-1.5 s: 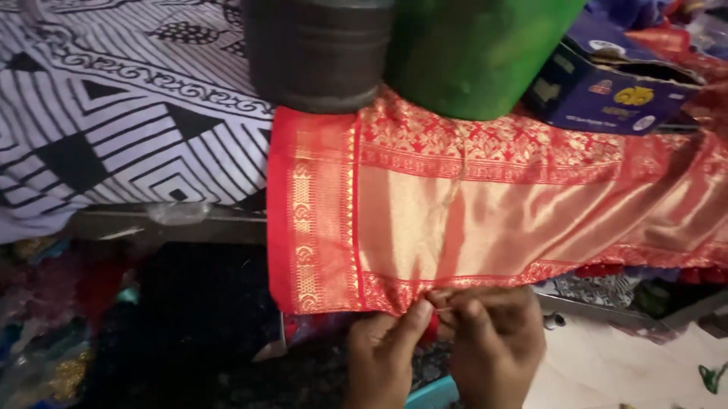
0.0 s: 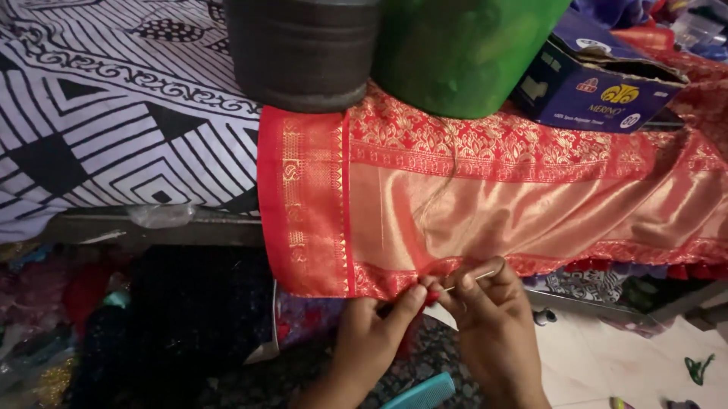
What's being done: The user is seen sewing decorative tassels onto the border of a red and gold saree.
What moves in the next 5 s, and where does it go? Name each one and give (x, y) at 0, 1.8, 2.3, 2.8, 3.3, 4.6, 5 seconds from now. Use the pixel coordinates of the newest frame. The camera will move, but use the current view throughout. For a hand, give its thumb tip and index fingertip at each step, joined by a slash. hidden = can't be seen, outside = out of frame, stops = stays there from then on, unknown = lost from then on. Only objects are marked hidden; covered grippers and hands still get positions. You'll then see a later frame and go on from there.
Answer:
teal comb: (421, 393) (421, 393) (421, 393) outside (468, 303) (452, 306) (440, 316)
red and gold saree: (478, 204) (443, 188) (446, 199) (427, 205) (429, 198) stops
red tassel thread bundle: (419, 318) (378, 334) (379, 306) (384, 308) (355, 318) (345, 338) (344, 343)
metal hook needle: (470, 281) hidden hidden (362, 353) hidden hidden hidden
left hand: (417, 292)/(425, 283) (386, 290)/(398, 301) (363, 293)/(359, 276) (400, 278)/(397, 257) (399, 279)/(396, 288) stops
right hand: (469, 277)/(471, 279) outside (396, 282)/(388, 270) outside/(396, 402) (487, 331)/(463, 314) (452, 317)/(439, 306) (453, 312)/(430, 297)

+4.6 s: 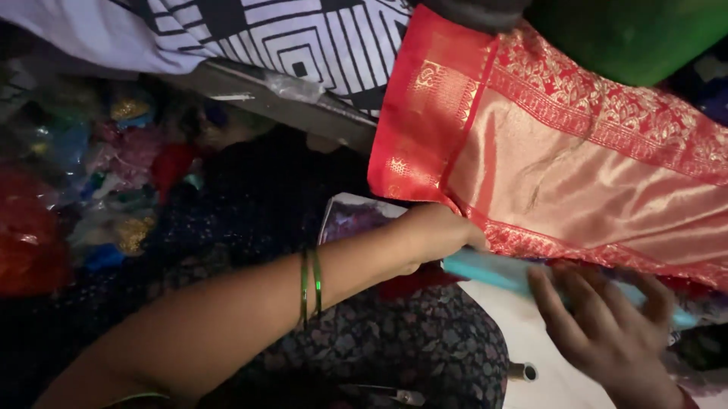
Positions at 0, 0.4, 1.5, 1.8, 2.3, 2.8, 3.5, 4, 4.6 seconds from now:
teal comb: (557, 285) (529, 294) (412, 381) stops
red and gold saree: (557, 176) (558, 169) (559, 176) (562, 174) (573, 196) (564, 180) (563, 188) (560, 174) (570, 176)
red tassel thread bundle: (412, 282) (409, 286) (456, 271) (455, 274) (474, 281) (468, 285) hidden hidden hidden
left hand: (486, 247)/(476, 257) (483, 246)/(476, 252) (453, 278)/(461, 289) (474, 249)/(472, 251) (480, 274)/(466, 257) (479, 272)/(484, 275) (480, 272)/(481, 274) (474, 268)/(484, 278) (468, 257)/(478, 267)
right hand: (540, 300)/(535, 283) (539, 296)/(521, 272) (480, 254)/(464, 248) (467, 271)/(461, 268) (490, 271)/(487, 257) (481, 308)/(481, 298) (539, 288)/(542, 279) (477, 327)/(477, 317) outside

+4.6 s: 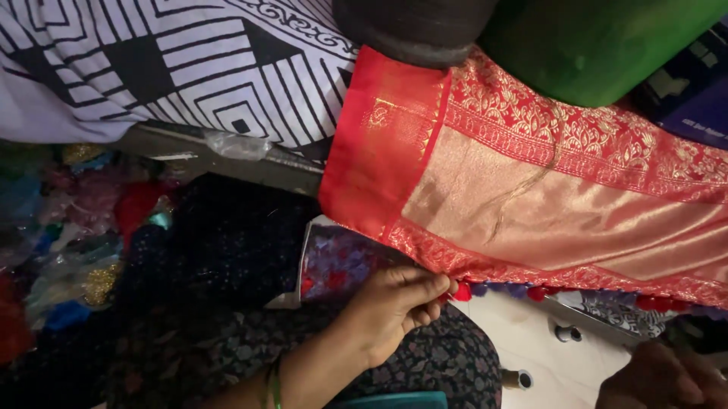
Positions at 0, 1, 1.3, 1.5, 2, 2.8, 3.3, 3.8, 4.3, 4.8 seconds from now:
red and gold saree: (529, 191) (529, 191) (536, 193) (531, 192) (541, 190) (547, 199) (534, 202) (534, 202) (528, 205) (536, 217)
thin gold tying thread: (453, 298) (440, 358) (434, 345) (436, 355) hidden hidden hidden hidden (445, 305) (444, 310)
left hand: (438, 280)/(449, 289) (444, 287)/(454, 301) (445, 285)/(454, 298) (443, 284)/(453, 297) (446, 289)/(447, 297) (423, 289)/(423, 289) (428, 298)/(430, 298) (426, 299)/(431, 301) (423, 294)/(422, 298) (431, 306)/(432, 306)
right hand: outside/(726, 376) (453, 393)/(462, 339) (450, 401)/(454, 355) (456, 404)/(456, 356) (503, 372)/(496, 329) (419, 290)/(406, 269) (439, 313)/(438, 289) (447, 319)/(452, 295) (469, 347)/(477, 329) (453, 320)/(456, 306)

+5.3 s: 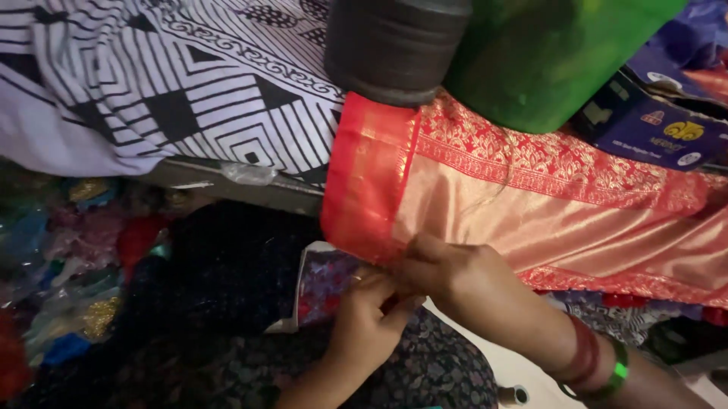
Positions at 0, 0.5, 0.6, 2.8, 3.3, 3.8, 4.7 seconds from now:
red and gold saree: (506, 214) (501, 211) (497, 208) (486, 201) stops
left hand: (417, 296)/(410, 292) (418, 300)/(419, 302) (418, 302)/(420, 302) unknown
right hand: (422, 285)/(397, 269) (436, 302)/(434, 285) (438, 311)/(439, 296) (443, 286)/(439, 287) (443, 283)/(439, 284) (439, 287)/(436, 287) (437, 292)/(433, 287)

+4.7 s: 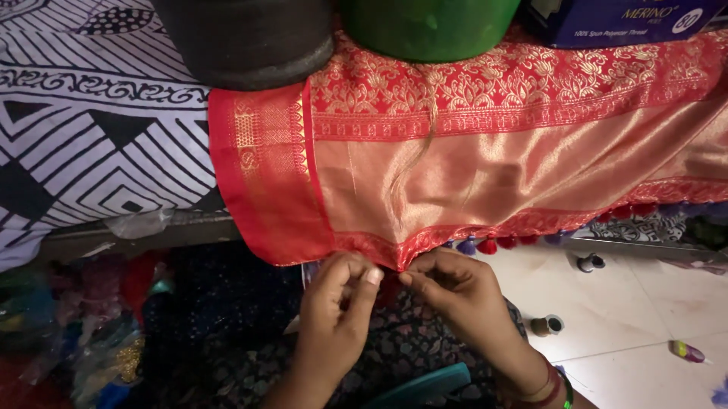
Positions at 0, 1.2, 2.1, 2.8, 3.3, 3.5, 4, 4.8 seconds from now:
thin gold tying thread: (387, 273) (392, 273) (405, 291) (397, 290) (391, 290) (390, 289) (388, 287) (385, 284)
left hand: (377, 276)/(377, 278) (378, 283)/(379, 268) (405, 297)/(403, 287) (385, 288)/(382, 284) (386, 295)/(387, 293) (388, 296)/(385, 297) (386, 294)/(383, 290) (381, 293)/(379, 292)
right hand: (409, 281)/(405, 274) (410, 283)/(408, 276) (429, 305)/(418, 288) (402, 297)/(386, 273) (404, 301)/(400, 284) (404, 292)/(398, 271) (409, 296)/(396, 274) (392, 299)/(396, 282)

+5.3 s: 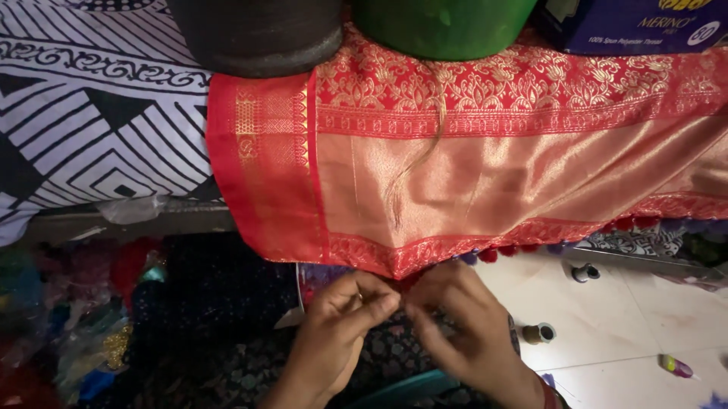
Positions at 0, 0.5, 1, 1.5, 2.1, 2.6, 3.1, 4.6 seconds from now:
red tassel thread bundle: (403, 286) hidden hidden hidden (395, 289) (386, 290) (385, 296) hidden
thin gold tying thread: hidden hidden hidden (399, 294) (398, 283) (390, 277) (392, 280) (384, 271)
left hand: (386, 298)/(384, 294) (394, 306)/(390, 298) (386, 295)/(382, 293) (395, 303)/(391, 299) (406, 315)/(401, 301) (369, 292)/(377, 266) (369, 294)/(375, 272) (381, 280)/(378, 277)
right hand: (417, 311)/(418, 297) (413, 298)/(405, 273) (404, 302)/(392, 278) (415, 299)/(411, 284) (407, 298)/(405, 292) (414, 294)/(412, 285) (416, 296)/(414, 286) (399, 282)/(401, 245)

